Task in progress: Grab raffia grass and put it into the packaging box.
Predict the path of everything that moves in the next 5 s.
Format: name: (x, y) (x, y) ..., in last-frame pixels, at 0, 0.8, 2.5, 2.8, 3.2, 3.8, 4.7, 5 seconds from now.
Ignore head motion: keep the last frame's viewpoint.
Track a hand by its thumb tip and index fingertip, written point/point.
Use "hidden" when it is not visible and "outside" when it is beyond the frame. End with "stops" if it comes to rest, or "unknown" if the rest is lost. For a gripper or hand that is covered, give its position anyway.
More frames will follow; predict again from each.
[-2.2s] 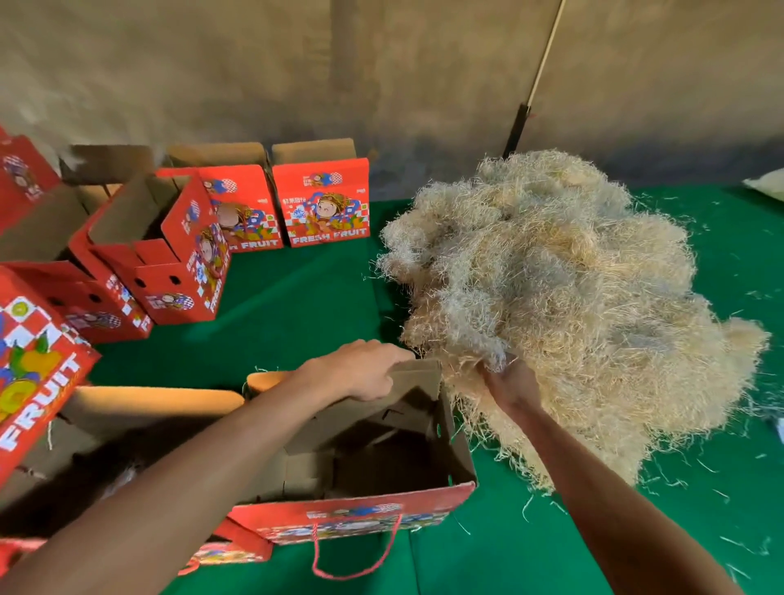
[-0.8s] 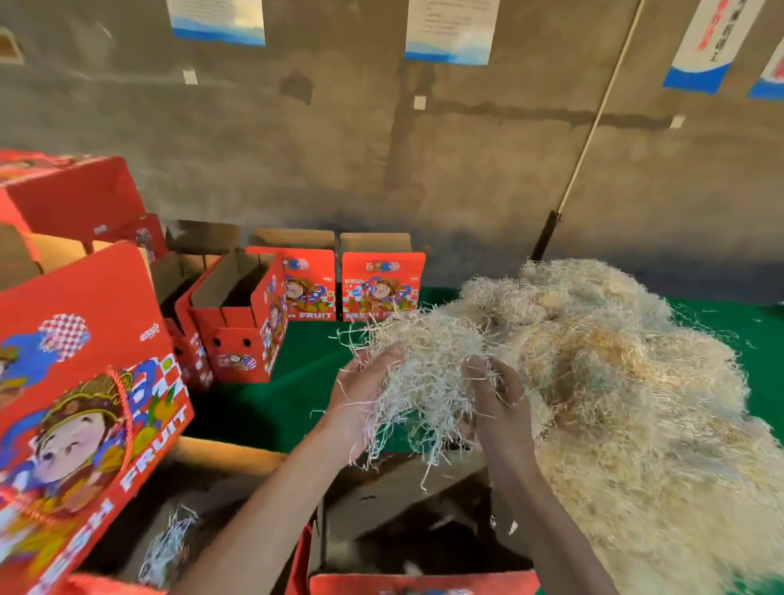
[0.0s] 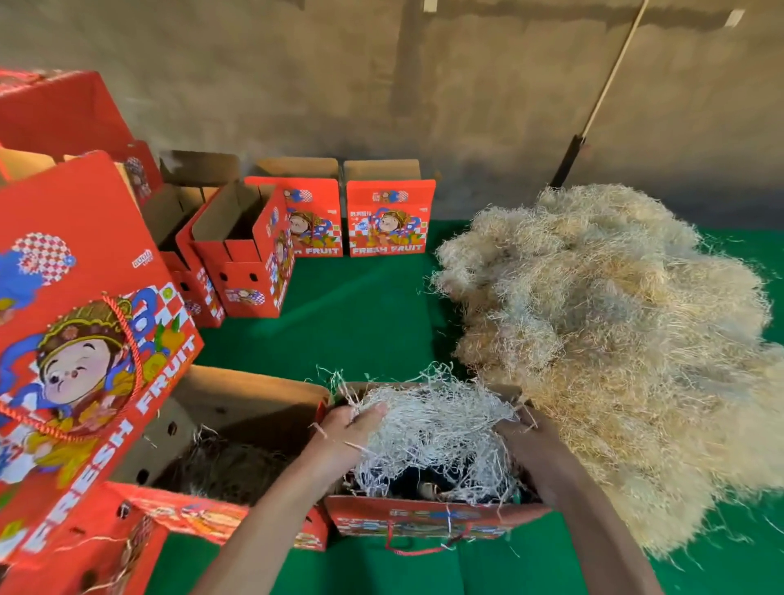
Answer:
bunch of raffia grass: (431, 436) (448, 425) (458, 480) (453, 489) (460, 457) (458, 456) (458, 452) (451, 456)
left hand: (385, 396)/(354, 402) (407, 399)/(383, 415) (456, 422)/(422, 428) (434, 429)/(400, 429) (396, 401)/(369, 414) (441, 458)/(421, 417) (442, 441)/(434, 419) (407, 445)/(402, 446)
right hand: (489, 426)/(497, 401) (517, 420)/(514, 411) (322, 414)/(315, 394) (476, 497)/(469, 451) (549, 447)/(526, 423) (481, 453)/(469, 417) (467, 442)/(462, 393) (491, 442)/(490, 408)

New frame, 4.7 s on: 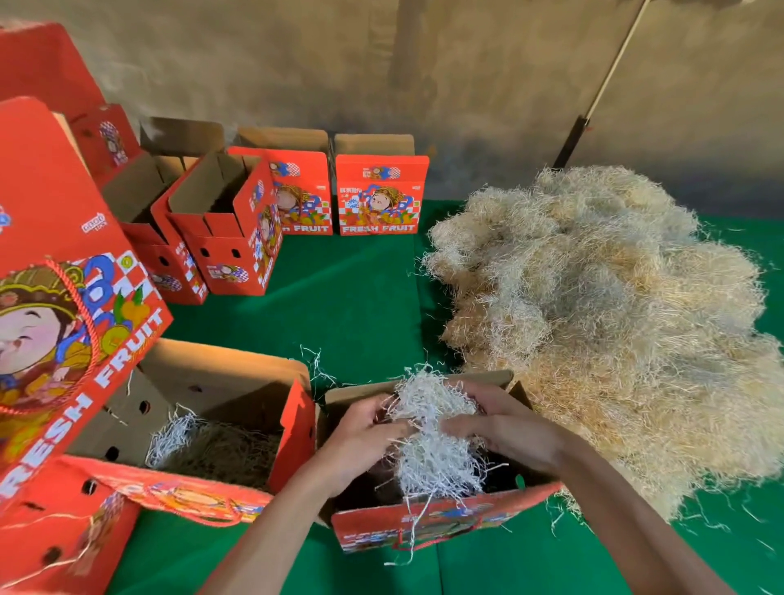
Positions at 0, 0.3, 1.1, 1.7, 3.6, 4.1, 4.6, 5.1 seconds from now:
bunch of raffia grass: (432, 438) (427, 442) (434, 446) (418, 444) (412, 496) (422, 496) (427, 498) (416, 503)
left hand: (418, 427)/(411, 403) (383, 429)/(377, 430) (411, 428)/(403, 440) (400, 420)/(391, 426) (358, 492)/(362, 476) (375, 501)/(399, 490) (371, 506)/(382, 487) (357, 503)/(384, 476)
right hand: (441, 429)/(441, 378) (467, 428)/(470, 393) (452, 416)/(458, 411) (467, 400)/(471, 412) (476, 497)/(470, 485) (459, 494)/(456, 491) (476, 504)/(465, 487) (468, 488)/(452, 472)

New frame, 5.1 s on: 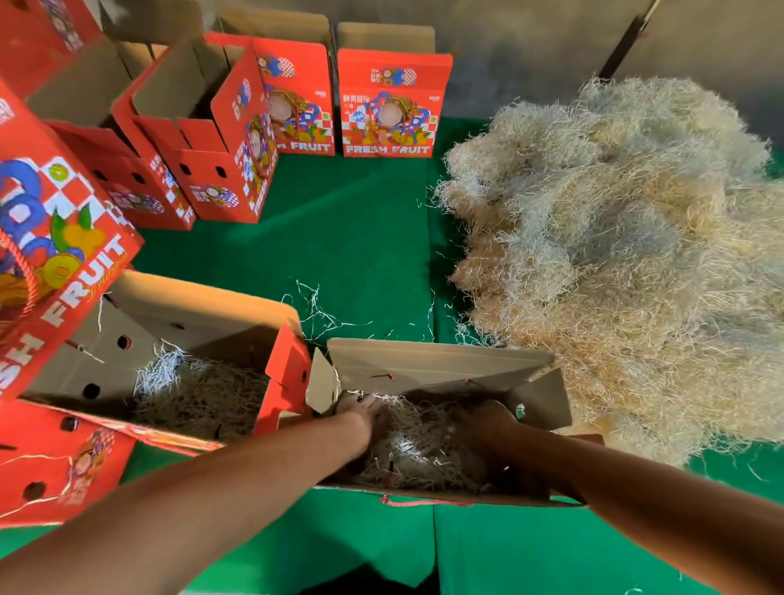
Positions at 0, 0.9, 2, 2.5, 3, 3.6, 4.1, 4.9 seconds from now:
red fruit packaging box: (443, 420) (443, 420) (443, 420) (443, 420) (425, 358) (428, 326) (426, 345) (442, 379)
bunch of raffia grass: (414, 448) (418, 445) (419, 445) (423, 354) hidden hidden hidden (425, 406)
left hand: (353, 445)/(382, 419) (390, 442)/(389, 431) (357, 436)/(363, 425) (424, 331)/(408, 335) (425, 353)/(409, 349) (426, 278)/(427, 268) (429, 284)/(409, 308) (356, 406)/(362, 388)
right hand: (469, 437)/(453, 419) (453, 442)/(456, 440) (475, 453)/(472, 439) (449, 317)/(443, 310) (444, 266)/(445, 281) (381, 354)/(394, 358) (449, 298)/(456, 325) (443, 419)/(444, 397)

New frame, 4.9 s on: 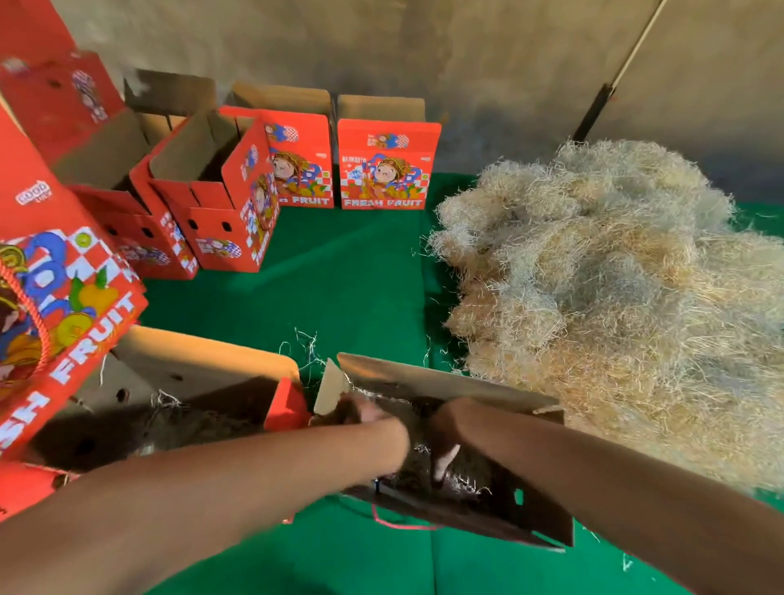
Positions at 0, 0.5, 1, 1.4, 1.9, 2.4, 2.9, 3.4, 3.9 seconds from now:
red fruit packaging box: (447, 448) (447, 448) (447, 448) (447, 448) (447, 448) (447, 448) (447, 448) (437, 411) (437, 408)
bunch of raffia grass: (423, 456) (426, 449) (423, 448) (424, 443) (418, 444) (416, 443) (411, 407) stops
left hand: (354, 457)/(359, 437) (362, 422)/(357, 422) (372, 424)/(397, 411) (393, 409)/(396, 411) (370, 426)/(382, 417) unknown
right hand: (442, 469)/(442, 446) (443, 438)/(430, 418) (452, 438)/(453, 431) (458, 425)/(464, 430) (453, 435)/(448, 429) (462, 476)/(463, 468) (464, 377)/(458, 379) (505, 343)/(501, 338) (506, 338)/(523, 333)

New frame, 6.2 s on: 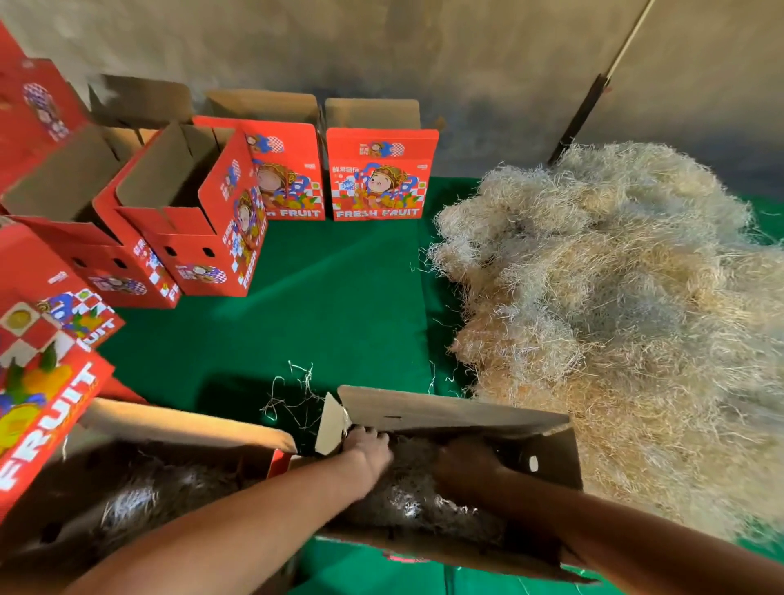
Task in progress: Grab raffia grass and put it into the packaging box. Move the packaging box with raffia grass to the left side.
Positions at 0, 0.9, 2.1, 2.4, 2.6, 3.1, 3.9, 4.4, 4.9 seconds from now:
red fruit packaging box: (447, 481) (447, 481) (447, 481) (447, 481) (447, 481) (400, 395) (226, 352) (211, 341) (211, 341)
bunch of raffia grass: (416, 491) (424, 492) (426, 479) (422, 474) (422, 474) (422, 474) hidden hidden hidden
left hand: (369, 457)/(379, 444) (369, 471)/(383, 450) (369, 474)/(363, 470) (404, 406)/(402, 399) (405, 365)/(403, 323) (356, 297)/(364, 302) (272, 282)/(279, 279) (326, 238)/(316, 241) (355, 161)/(349, 145)
right hand: (453, 486)/(462, 483) (458, 464)/(456, 458) (474, 503)/(473, 491) (464, 413)/(458, 410) (501, 380)/(503, 365) (499, 386)/(501, 377) (293, 324)/(302, 324) (339, 251)/(348, 258) (389, 164)/(395, 146)

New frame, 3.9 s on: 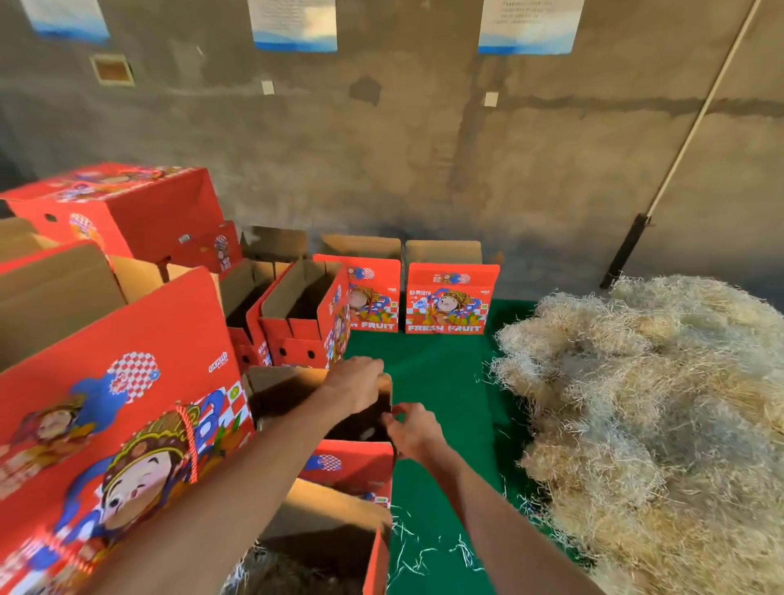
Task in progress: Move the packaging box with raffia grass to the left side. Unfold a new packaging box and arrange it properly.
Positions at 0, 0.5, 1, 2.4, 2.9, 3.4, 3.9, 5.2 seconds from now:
red fruit packaging box: (325, 439) (313, 428) stops
red fruit packaging box: (448, 292) (448, 292) (449, 283) (463, 346) (484, 422) (479, 502) (494, 534) outside
left hand: (372, 380)/(378, 378) (417, 347)/(407, 350) (434, 289)/(430, 277) (432, 338)/(437, 344) (473, 434)/(470, 430) (510, 542)/(510, 538) outside outside
right hand: (385, 417)/(389, 419) (427, 358)/(432, 365) (461, 291)/(465, 278) (496, 334)/(501, 319) (519, 441)/(529, 424) (519, 534)/(563, 531) (662, 482)/(653, 485) (647, 410)/(647, 382)

